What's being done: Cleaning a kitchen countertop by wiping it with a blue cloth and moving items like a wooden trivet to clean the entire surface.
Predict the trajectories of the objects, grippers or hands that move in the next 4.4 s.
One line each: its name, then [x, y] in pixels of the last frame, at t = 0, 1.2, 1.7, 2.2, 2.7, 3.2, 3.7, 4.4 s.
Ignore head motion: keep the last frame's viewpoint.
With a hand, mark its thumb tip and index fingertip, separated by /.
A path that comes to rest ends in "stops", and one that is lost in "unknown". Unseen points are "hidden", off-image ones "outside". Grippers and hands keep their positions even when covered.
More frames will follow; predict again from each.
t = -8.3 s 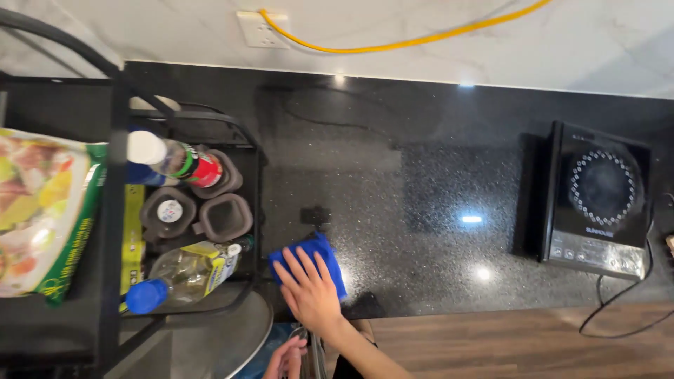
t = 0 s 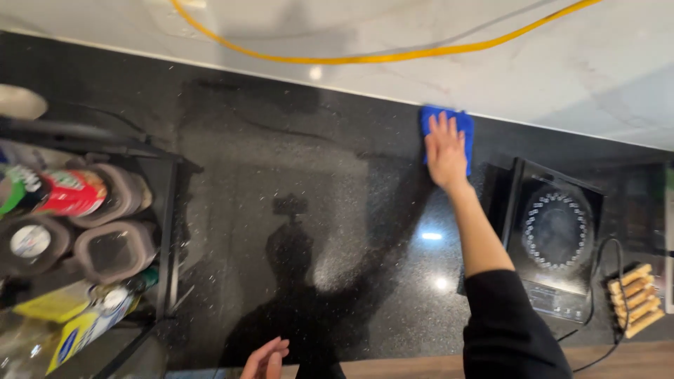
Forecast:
blue cloth: [448, 140] [375, 241] [438, 190] [269, 346] [391, 311] [434, 320] [246, 338] [489, 350]
right hand: [430, 140]/[431, 119] [351, 254]/[351, 229] [421, 185]/[425, 168] [242, 374]/[235, 353] [366, 324]/[370, 297] [415, 312]/[428, 296] [218, 364]/[211, 345] [463, 354]/[475, 335]

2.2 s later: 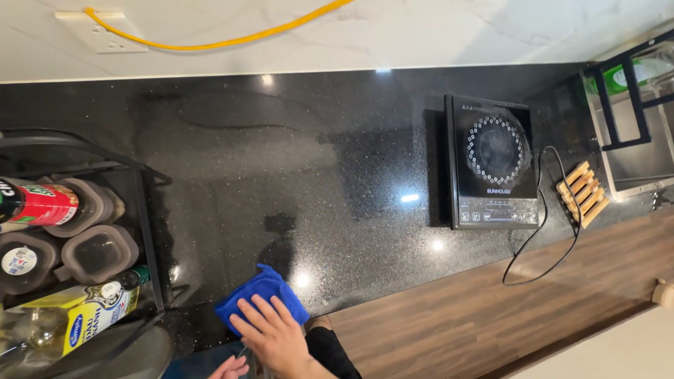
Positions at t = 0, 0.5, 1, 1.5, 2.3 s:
blue cloth: [262, 305] [366, 249] [405, 247] [239, 304] [461, 261]
left hand: [234, 373]/[237, 355] [245, 360]/[246, 344] [241, 361]/[244, 342] [227, 374]/[231, 357] [255, 365]/[258, 352]
right hand: [243, 335]/[231, 318] [345, 265]/[344, 242] [387, 244]/[396, 229] [219, 332]/[207, 315] [440, 270]/[448, 253]

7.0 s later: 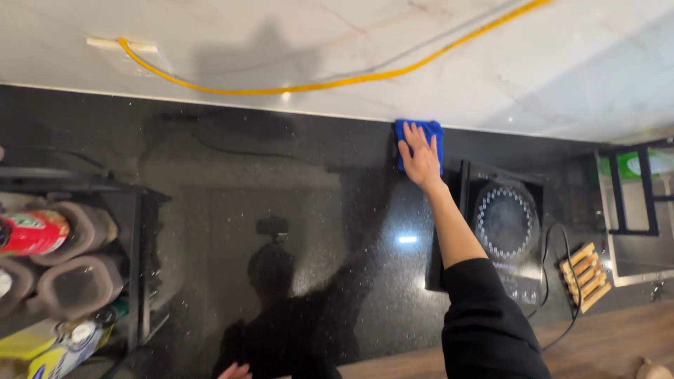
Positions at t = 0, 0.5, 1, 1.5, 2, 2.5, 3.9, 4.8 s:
black induction cooktop with power cord: [503, 232] [503, 232] [503, 232] [503, 232] [492, 241] [507, 246] [269, 271] [261, 266]
right hand: [401, 147]/[404, 128] outside outside [559, 289]/[552, 278] [538, 257]/[521, 259] [547, 255]/[536, 270] [343, 271]/[338, 269] [363, 292]/[363, 295]

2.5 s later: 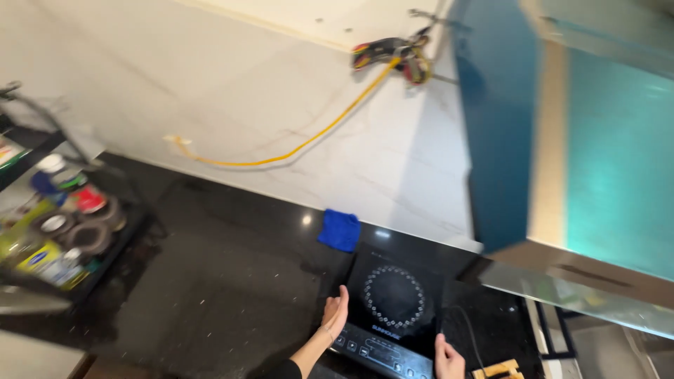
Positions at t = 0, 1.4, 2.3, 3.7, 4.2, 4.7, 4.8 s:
black induction cooktop with power cord: [390, 311] [194, 264] stops
slatted wooden trivet: [499, 373] [499, 373] [499, 373] [499, 373] outside outside outside
left hand: [340, 288]/[346, 309] [122, 242]/[133, 261] [166, 264]/[162, 255] unknown
right hand: [438, 337]/[432, 355] [242, 281]/[243, 286] [233, 267]/[234, 275] outside outside outside outside

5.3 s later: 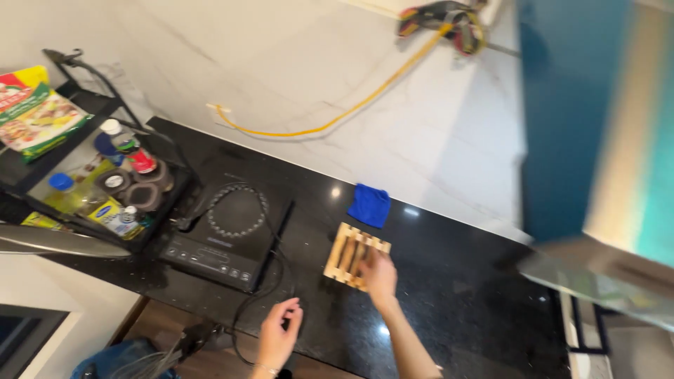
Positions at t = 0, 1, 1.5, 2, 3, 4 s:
blue cloth: [370, 205] [370, 205] [377, 207] [386, 198] [441, 347] [403, 321]
slatted wooden trivet: [356, 258] [307, 233] stops
left hand: [297, 313]/[298, 303] [256, 306]/[258, 297] unknown
right hand: [366, 266]/[371, 256] [318, 230]/[323, 239] [381, 209]/[393, 215] [387, 196]/[387, 194] [453, 346]/[451, 319] [431, 317]/[423, 319]

